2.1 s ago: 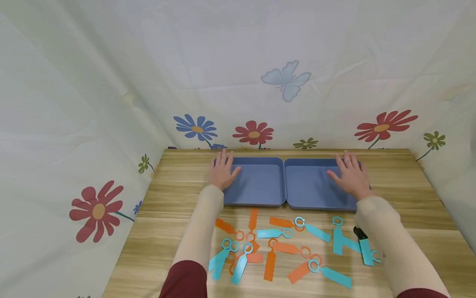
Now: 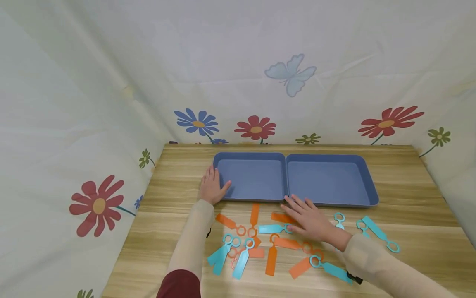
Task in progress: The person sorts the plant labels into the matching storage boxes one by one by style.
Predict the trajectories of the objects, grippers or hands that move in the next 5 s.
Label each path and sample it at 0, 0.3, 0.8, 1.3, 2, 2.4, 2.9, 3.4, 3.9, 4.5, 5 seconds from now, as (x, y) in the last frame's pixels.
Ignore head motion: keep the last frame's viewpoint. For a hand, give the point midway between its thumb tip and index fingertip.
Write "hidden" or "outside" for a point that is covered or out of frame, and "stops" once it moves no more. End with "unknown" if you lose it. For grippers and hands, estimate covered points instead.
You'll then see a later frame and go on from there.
turquoise plant label: (273, 228) (273, 228) (273, 228) (273, 228) (271, 230) (270, 227) (273, 220) (278, 212) (288, 195) (299, 181) (304, 181)
right hand: (279, 214) (276, 222) (271, 227) (269, 226) (271, 227) (271, 226) (272, 218) (277, 208) (285, 191) (297, 181) (302, 182)

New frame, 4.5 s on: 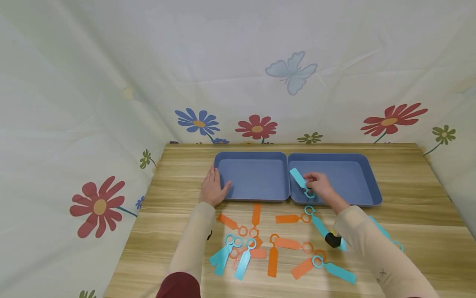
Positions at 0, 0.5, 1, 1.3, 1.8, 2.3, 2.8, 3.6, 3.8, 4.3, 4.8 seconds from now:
right hand: (298, 180) (304, 181) (305, 184) (306, 183) (304, 184) (302, 179) (292, 178) (275, 206) (273, 215) (273, 232) (276, 237)

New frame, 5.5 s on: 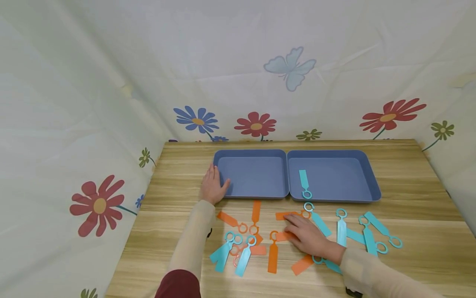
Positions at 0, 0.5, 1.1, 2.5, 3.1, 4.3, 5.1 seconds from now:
orange plant label: (286, 236) (287, 235) (291, 239) (272, 212) (263, 195) (265, 179) (268, 178)
right hand: (281, 232) (281, 232) (287, 232) (267, 206) (260, 191) (262, 177) (266, 178)

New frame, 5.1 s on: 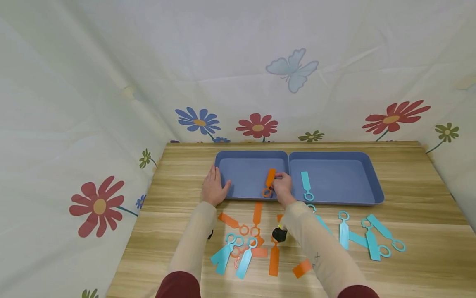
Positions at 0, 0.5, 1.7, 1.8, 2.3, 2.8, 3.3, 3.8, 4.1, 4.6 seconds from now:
right hand: (268, 179) (269, 179) (269, 181) (269, 181) (268, 181) (265, 180) (261, 191) (255, 206) (255, 214) (255, 220)

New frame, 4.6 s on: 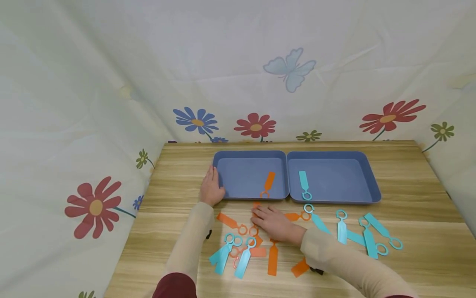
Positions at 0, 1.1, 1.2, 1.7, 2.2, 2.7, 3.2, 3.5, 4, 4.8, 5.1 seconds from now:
orange plant label: (256, 217) (260, 221) (260, 221) (262, 220) (265, 219) (271, 223) (268, 221) (265, 216) (262, 204) (263, 187) (261, 183)
right hand: (253, 220) (253, 218) (254, 219) (256, 220) (258, 217) (261, 216) (258, 213) (254, 207) (254, 194) (259, 180) (260, 178)

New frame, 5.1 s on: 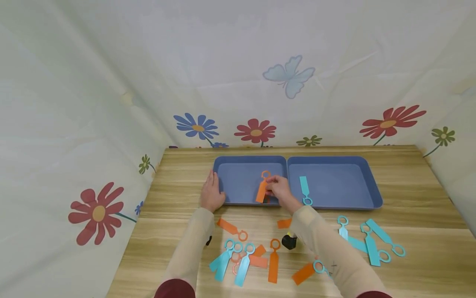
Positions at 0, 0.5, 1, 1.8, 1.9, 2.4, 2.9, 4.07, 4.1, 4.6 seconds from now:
right hand: (261, 183) (261, 185) (261, 187) (264, 187) (264, 187) (261, 185) (262, 191) (273, 222) (274, 222) (278, 222)

